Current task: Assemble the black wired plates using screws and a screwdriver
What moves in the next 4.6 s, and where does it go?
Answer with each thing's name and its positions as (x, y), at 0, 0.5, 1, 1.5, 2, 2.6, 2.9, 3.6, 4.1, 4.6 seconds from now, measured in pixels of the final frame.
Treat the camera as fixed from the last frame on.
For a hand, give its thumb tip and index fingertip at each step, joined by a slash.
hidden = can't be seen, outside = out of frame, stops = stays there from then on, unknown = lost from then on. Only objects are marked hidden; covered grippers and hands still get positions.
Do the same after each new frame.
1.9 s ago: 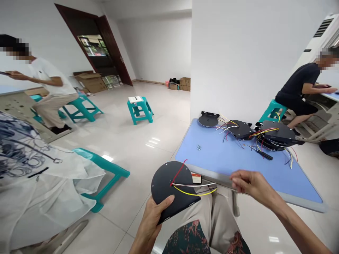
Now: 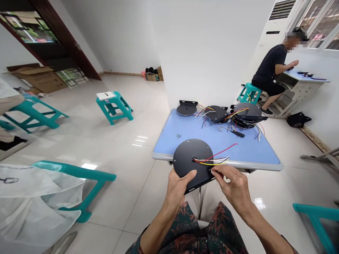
black round plate with wires: (194, 163) (200, 165) (200, 164) (202, 163) (203, 163) (204, 164) (204, 161) (202, 150) stops
left hand: (198, 170)/(191, 159) (204, 173)/(196, 162) (204, 172)/(196, 161) (204, 170)/(196, 160) (206, 170)/(198, 160) (207, 171)/(198, 160) (208, 168)/(199, 159) (207, 157)/(200, 148) (204, 154)/(198, 147) (206, 155)/(200, 148)
right hand: (214, 171)/(209, 171) (217, 172)/(215, 174) (216, 173)/(216, 171) (216, 170)/(217, 171) (218, 171)/(219, 169) (219, 172)/(220, 172) (220, 168)/(219, 167) (220, 158)/(216, 159) (239, 138)/(238, 137) unknown

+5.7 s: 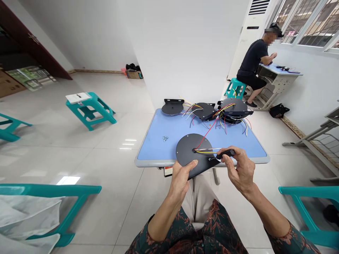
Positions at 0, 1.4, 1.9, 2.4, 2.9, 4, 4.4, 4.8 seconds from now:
black round plate with wires: (194, 153) (197, 141) (198, 135) stops
black-handled screwdriver: (225, 154) (233, 141) (212, 120) (218, 146) (216, 153) (213, 129) stops
small silver screw: (210, 159) (209, 154) (215, 150) hidden hidden hidden hidden hidden
left hand: (199, 160)/(191, 151) (200, 148)/(196, 142) (198, 139)/(198, 134) (196, 140)/(188, 138) (195, 138)/(194, 134) (196, 148)/(200, 150) stops
right hand: (224, 157)/(223, 152) (235, 135)/(234, 135) (206, 122)/(208, 124) (212, 146)/(211, 149) (218, 156)/(216, 156) (209, 129)/(208, 130) stops

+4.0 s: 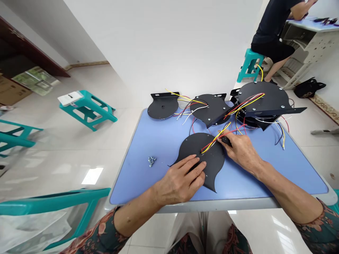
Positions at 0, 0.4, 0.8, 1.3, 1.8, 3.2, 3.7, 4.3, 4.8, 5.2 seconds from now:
black round plate with wires: (201, 156) (202, 157) (202, 158) (204, 162) (203, 162) (203, 162) (203, 162) (203, 162) (202, 162) (200, 164)
black-handled screwdriver: (226, 141) (224, 142) (225, 143) (225, 143) (224, 145) (225, 146) (225, 146) (225, 147) (245, 163) (227, 183)
left hand: (199, 179)/(206, 182) (202, 178)/(205, 179) (202, 182)/(203, 181) (202, 189)/(204, 186) (200, 187)/(200, 191) (200, 189)/(198, 194) (201, 189)/(198, 193) (201, 190)/(199, 192) (200, 188)/(199, 191) (197, 187)/(200, 189)
right hand: (219, 140)/(217, 140) (218, 141)/(215, 141) (219, 142)/(216, 142) (219, 144)/(217, 145) (218, 145)/(215, 145) (218, 145)/(215, 146) (218, 145)/(215, 146) (219, 146)/(215, 147) (238, 165)/(237, 169) (211, 189)/(213, 193)

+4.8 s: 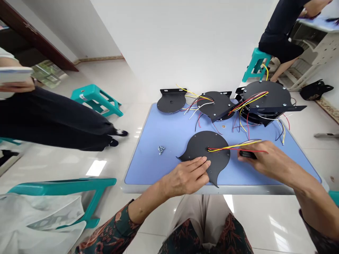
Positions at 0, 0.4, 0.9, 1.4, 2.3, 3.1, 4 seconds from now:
black-handled screwdriver: (247, 154) (230, 170) (224, 166) (222, 163) (218, 175) (233, 162) (227, 161)
right hand: (240, 155)/(239, 160) (215, 173)/(217, 178) (213, 172)/(213, 174) (213, 171)/(213, 172) (219, 175)/(210, 172) (236, 162)/(227, 163) (228, 162)/(221, 164)

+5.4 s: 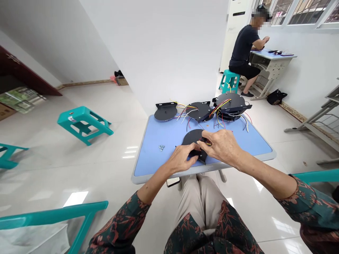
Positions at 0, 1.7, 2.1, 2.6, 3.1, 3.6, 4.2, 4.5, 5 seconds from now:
left hand: (197, 157)/(201, 153) (192, 155)/(198, 150) (194, 155)/(197, 149) (195, 155)/(198, 150) (192, 156)/(199, 151) (193, 155)/(199, 151) (196, 157)/(199, 151) (199, 154)/(200, 151) (201, 150)/(202, 151)

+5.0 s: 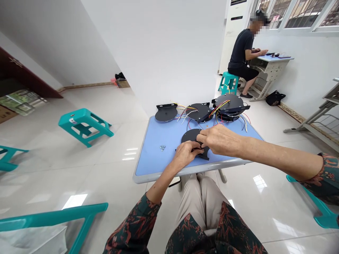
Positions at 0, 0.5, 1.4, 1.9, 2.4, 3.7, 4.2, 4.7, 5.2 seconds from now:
black round plate with wires: (193, 140) (193, 140) (197, 143) (207, 149) stops
black-handled screwdriver: hidden hidden (232, 156) (241, 153) (238, 152) (236, 154) (236, 154) (235, 154) (238, 155)
small silver screw: hidden hidden (204, 152) (221, 145) (219, 143) stops
left hand: (201, 150)/(202, 151) (197, 148)/(202, 149) (184, 155)/(186, 151) (210, 178)/(220, 169) (205, 164)/(210, 160) (202, 162)/(201, 145) (202, 163)/(206, 153) (199, 162)/(209, 155) (200, 162)/(209, 155)
right hand: (207, 143)/(204, 145) (206, 143)/(204, 142) (224, 142)/(226, 143) (225, 143)/(228, 141) (222, 142)/(223, 141) (218, 142)/(219, 142) stops

